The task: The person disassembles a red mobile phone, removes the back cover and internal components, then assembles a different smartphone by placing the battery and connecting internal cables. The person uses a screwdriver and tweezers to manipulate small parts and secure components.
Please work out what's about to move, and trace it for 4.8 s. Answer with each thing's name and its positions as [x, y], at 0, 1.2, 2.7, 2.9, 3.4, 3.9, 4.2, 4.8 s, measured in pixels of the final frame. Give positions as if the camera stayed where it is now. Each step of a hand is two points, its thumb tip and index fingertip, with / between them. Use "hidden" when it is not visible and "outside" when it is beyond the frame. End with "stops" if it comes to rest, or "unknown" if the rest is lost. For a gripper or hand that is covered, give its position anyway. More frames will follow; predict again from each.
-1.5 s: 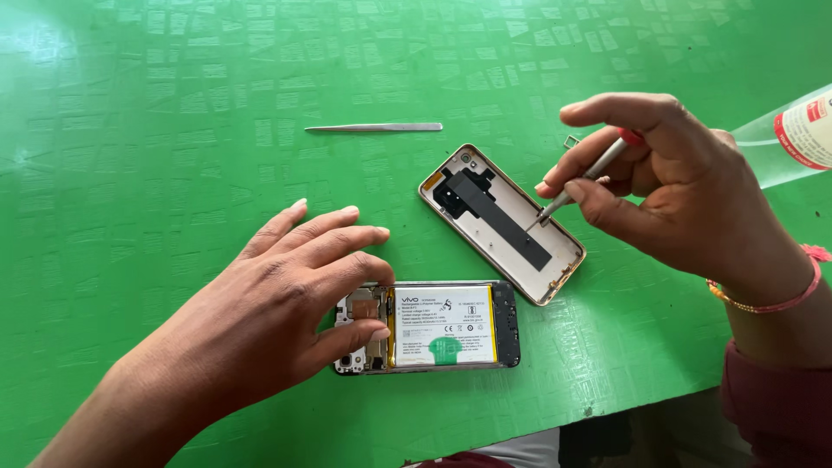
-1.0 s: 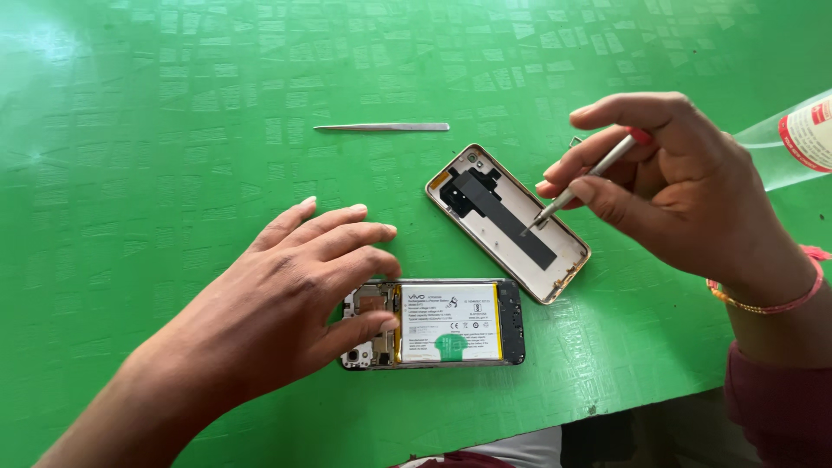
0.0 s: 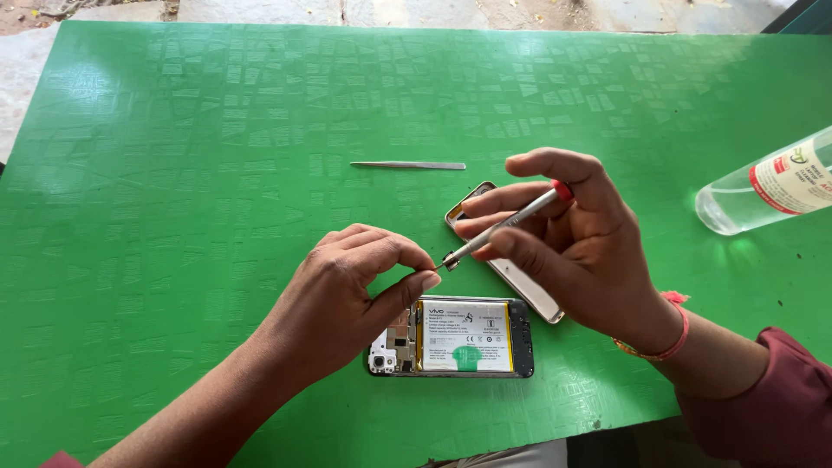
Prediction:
silver screwdriver with red cap: [507, 224] [557, 264] [531, 260] [513, 259] [485, 257] [470, 258] [464, 258] [443, 262]
left hand: [432, 281]/[423, 275] [422, 251]/[431, 279] [412, 260]/[407, 257] [405, 300]/[394, 284] [412, 316]/[397, 289] stops
right hand: [505, 239]/[514, 169] [550, 279]/[599, 219] [519, 271]/[547, 213] [505, 271]/[532, 199] [479, 265]/[493, 200] [466, 269]/[468, 205] [455, 271]/[455, 210] [433, 292]/[427, 221]

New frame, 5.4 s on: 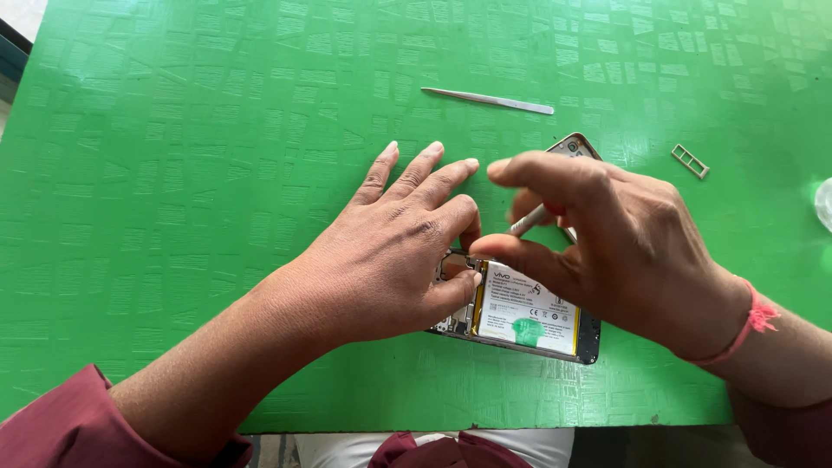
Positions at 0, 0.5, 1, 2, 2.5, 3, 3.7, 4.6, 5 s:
silver screwdriver with red cap: [528, 222] [521, 221] [523, 237] [518, 244] [533, 244] [707, 136] [669, 189] [680, 180] [591, 166]
opened smartphone with exposed battery: [512, 306] [512, 306] [512, 306] [512, 306] [512, 306] [512, 306] [490, 288] [492, 267] [492, 267]
left hand: [467, 278]/[462, 227] [466, 280]/[455, 236] [465, 275]/[459, 221] [476, 289]/[469, 233] [472, 282]/[466, 224] [493, 305]/[470, 242] [476, 338]/[500, 254] [534, 287]/[534, 221] [520, 263]/[520, 194]
right hand: [490, 256]/[507, 169] [497, 256]/[510, 182] [494, 271]/[497, 209] [508, 273]/[518, 187] [522, 275]/[511, 206] [662, 170]/[750, 50] [643, 199]/[687, 114] [673, 176]/[701, 112] [604, 168]/[616, 70]

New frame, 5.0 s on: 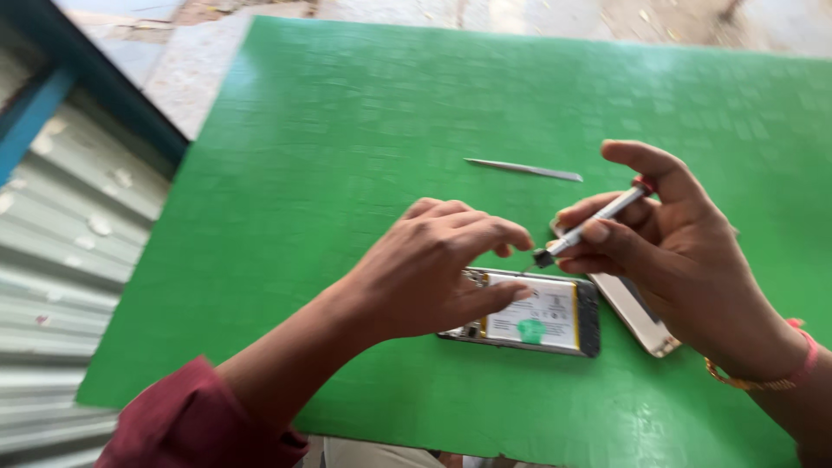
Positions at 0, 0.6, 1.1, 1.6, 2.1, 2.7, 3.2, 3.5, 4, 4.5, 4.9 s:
silver screwdriver with red cap: [591, 224] [587, 222] [621, 221] [622, 257] [615, 259] [608, 262] [611, 261] [606, 259] [615, 257] [578, 293] [568, 308]
left hand: [532, 298]/[532, 244] [515, 278]/[513, 258] [516, 263]/[513, 255] [519, 279]/[519, 266] [521, 280]/[519, 268] [518, 282]/[518, 270] [519, 286]/[516, 277] [522, 289]/[517, 279] [494, 293]/[493, 263] [521, 325]/[497, 280] [491, 338]/[504, 284]
right hand: [600, 224]/[605, 152] [595, 218]/[604, 155] [616, 232]/[663, 154] [610, 277]/[667, 207] [604, 279]/[635, 215] [594, 279]/[640, 201] [594, 274]/[667, 190] [590, 276]/[656, 200] [598, 273]/[671, 192] [570, 320]/[612, 225] [563, 338]/[586, 243]

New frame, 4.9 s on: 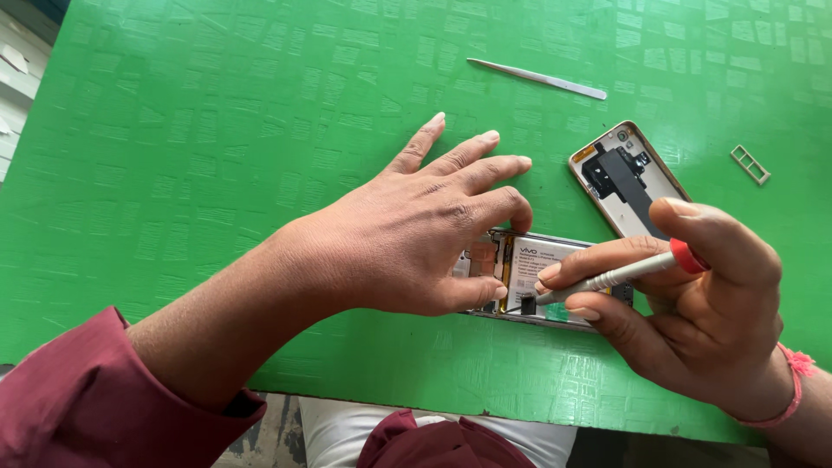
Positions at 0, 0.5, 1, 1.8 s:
silver screwdriver with red cap: [608, 278] [577, 282] [569, 283] [555, 289]
left hand: [488, 293]/[508, 225] [487, 294]/[509, 222] [497, 296]/[510, 220] [502, 278]/[514, 222]
right hand: [587, 307]/[662, 196] [555, 311]/[599, 212] [552, 314]/[585, 219] [529, 315]/[554, 236]

